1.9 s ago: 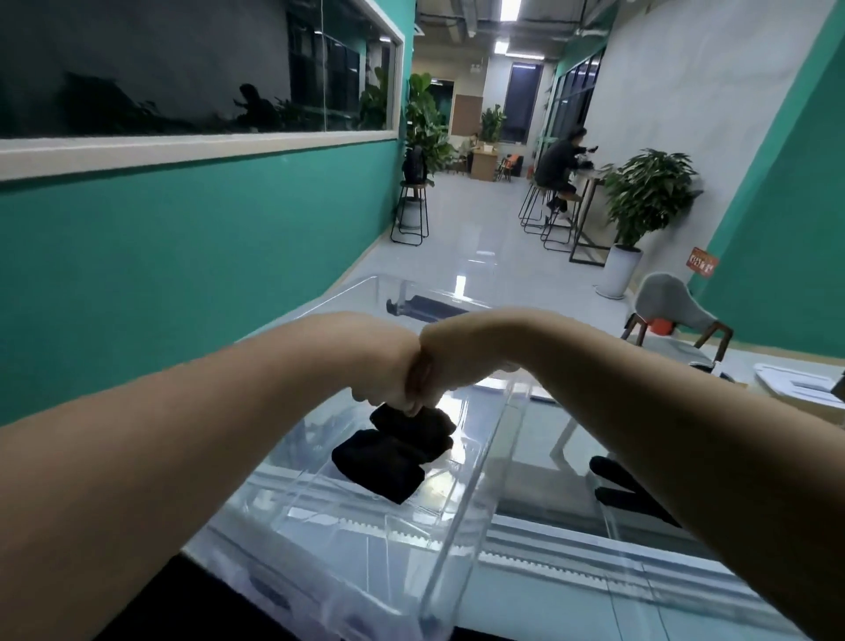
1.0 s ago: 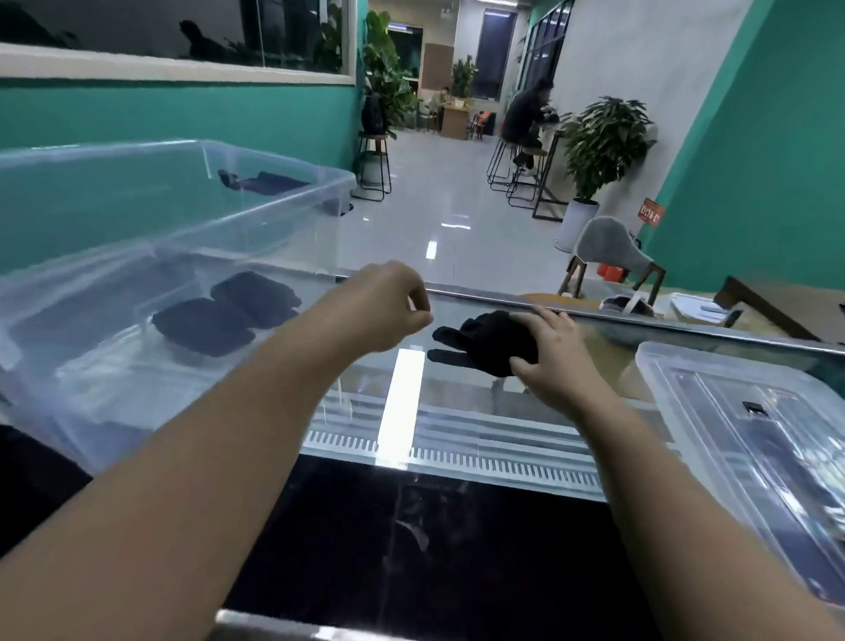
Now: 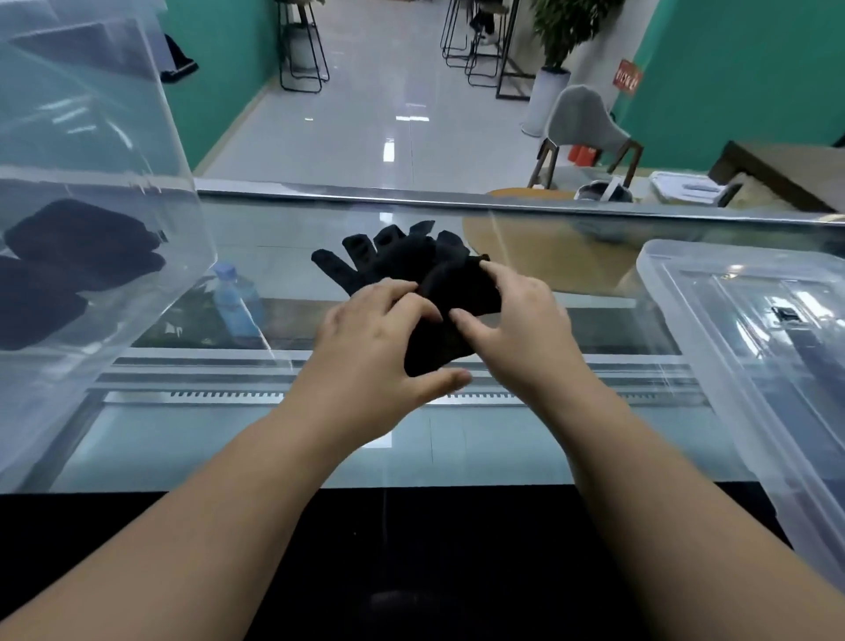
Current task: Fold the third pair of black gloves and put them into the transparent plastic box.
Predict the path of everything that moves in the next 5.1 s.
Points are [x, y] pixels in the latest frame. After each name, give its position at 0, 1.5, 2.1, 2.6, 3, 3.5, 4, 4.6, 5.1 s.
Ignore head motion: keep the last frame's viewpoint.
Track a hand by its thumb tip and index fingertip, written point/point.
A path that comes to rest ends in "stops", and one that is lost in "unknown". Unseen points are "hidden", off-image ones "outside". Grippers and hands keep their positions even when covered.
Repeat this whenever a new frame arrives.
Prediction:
pair of black gloves: [425, 288] [404, 299] [384, 290] [394, 285] [405, 285] [382, 284] [425, 324] [432, 327] [432, 333]
left hand: [468, 366]/[445, 309] [377, 305]/[404, 263] [363, 295]/[387, 271] [382, 311]/[410, 276] [375, 299]/[423, 269] [356, 288]/[391, 268] [378, 332]/[381, 326] [411, 308]/[394, 318] [371, 331]/[406, 305]
right hand: [456, 306]/[475, 260] [399, 349]/[373, 266] [422, 303]/[409, 238] [386, 336]/[363, 261] [372, 326]/[376, 257] [455, 269]/[414, 332] [452, 316]/[451, 287] [472, 307]/[482, 310] [474, 289]/[466, 286]

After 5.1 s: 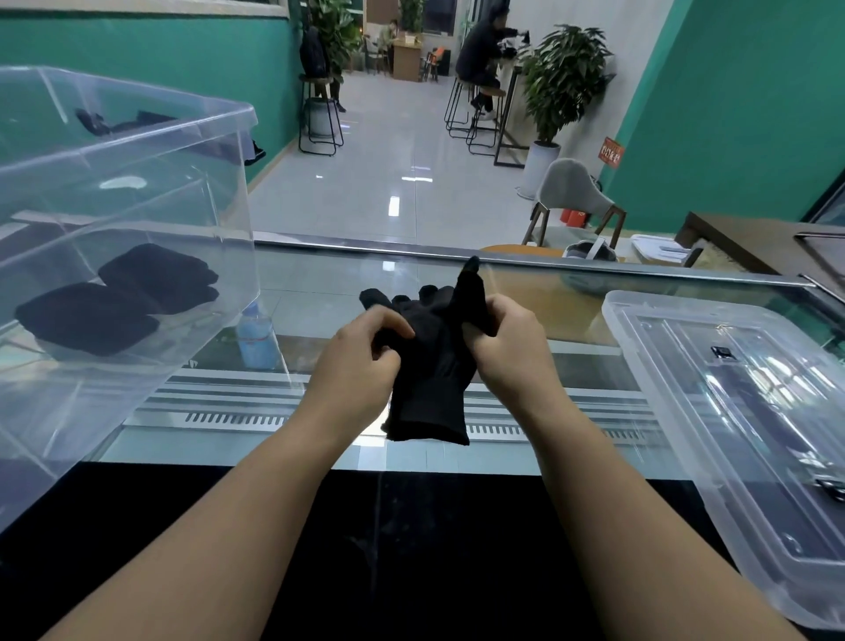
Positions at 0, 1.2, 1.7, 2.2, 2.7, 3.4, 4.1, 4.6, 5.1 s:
pair of black gloves: [430, 362] [430, 360] [425, 362] [429, 366] [440, 363] [434, 372] [433, 377] [437, 379] [442, 375]
left hand: [383, 352]/[412, 332] [383, 329]/[373, 328] [397, 326]/[357, 306] [407, 351]/[426, 338] [459, 430]/[443, 367] [423, 390]/[399, 407] [424, 366]/[397, 352] [436, 442]/[432, 379] [430, 408]/[435, 364]
right hand: [465, 322]/[459, 320] [396, 373]/[396, 329] [399, 377]/[389, 345] [439, 354]/[422, 338] [465, 348]/[437, 350] [451, 390]/[449, 394] [455, 354]/[455, 358] [459, 373]/[455, 371] [449, 414]/[443, 374]

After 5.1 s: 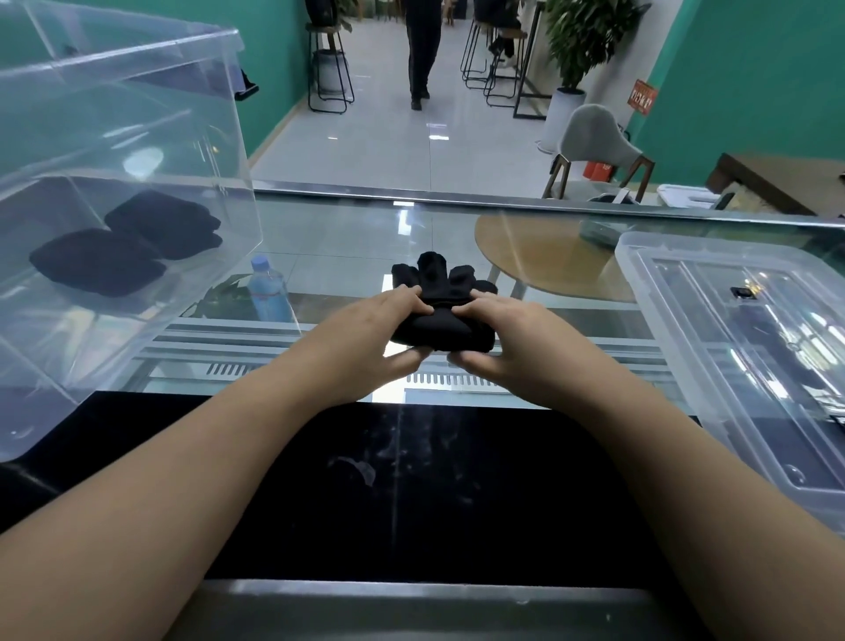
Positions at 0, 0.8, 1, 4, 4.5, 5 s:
pair of black gloves: [442, 313] [427, 317] [420, 310] hidden hidden [0, 303]
left hand: [430, 345]/[436, 304] [408, 306]/[403, 303] [399, 282]/[391, 280] unknown
right hand: [449, 351]/[445, 314] [451, 314]/[442, 327] [445, 288]/[446, 323] unknown

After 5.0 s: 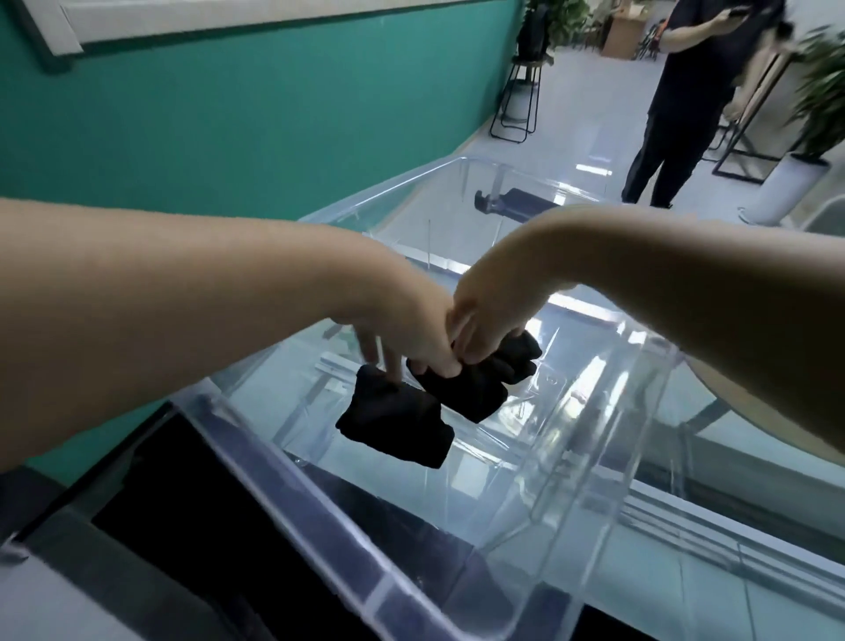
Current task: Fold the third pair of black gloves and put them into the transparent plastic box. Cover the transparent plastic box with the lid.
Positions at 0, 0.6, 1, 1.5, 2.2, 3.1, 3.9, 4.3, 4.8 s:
left hand: [458, 371]/[439, 376] [758, 422]/[625, 417] [701, 478]/[638, 446] [737, 513]/[680, 401] outside [794, 636]/[796, 561] unknown
right hand: [460, 363]/[441, 371] [677, 303]/[610, 331] [705, 421]/[661, 332] [843, 596]/outside outside outside outside outside outside/[813, 116]

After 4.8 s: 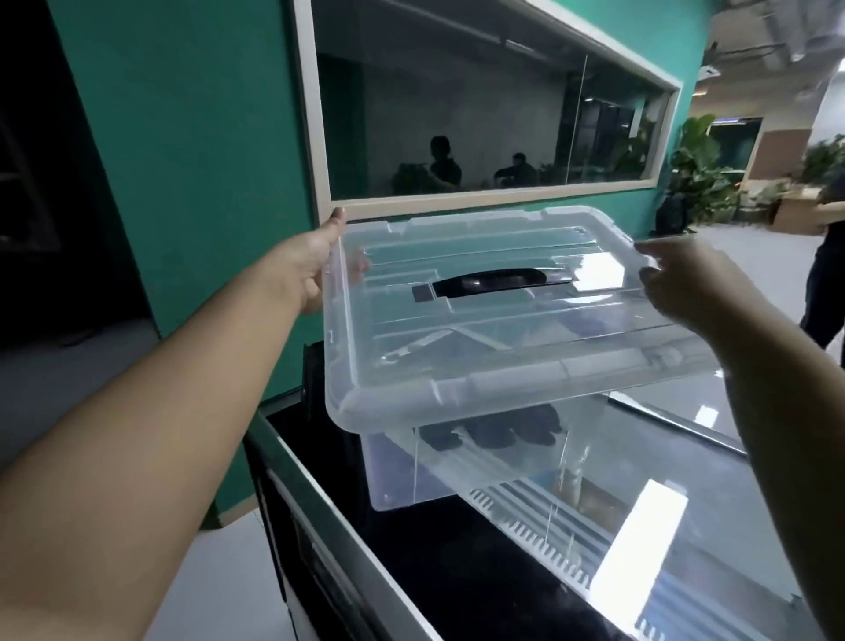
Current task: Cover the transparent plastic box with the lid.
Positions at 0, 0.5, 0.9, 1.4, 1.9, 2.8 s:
transparent plastic lid with black handle: [499, 297] [473, 291] [468, 309] [465, 317] [404, 309] [392, 305]
left hand: [353, 206]/[362, 251] [357, 270]/[345, 273] [352, 293]/[337, 291] [349, 299]/[346, 298] [306, 294]/[299, 327] [271, 318]/[267, 326]
right hand: [645, 267]/[630, 240] [589, 272]/[580, 265] [580, 288]/[569, 280] [560, 295]/[553, 284] [509, 299]/[525, 318] [506, 291]/[522, 295]

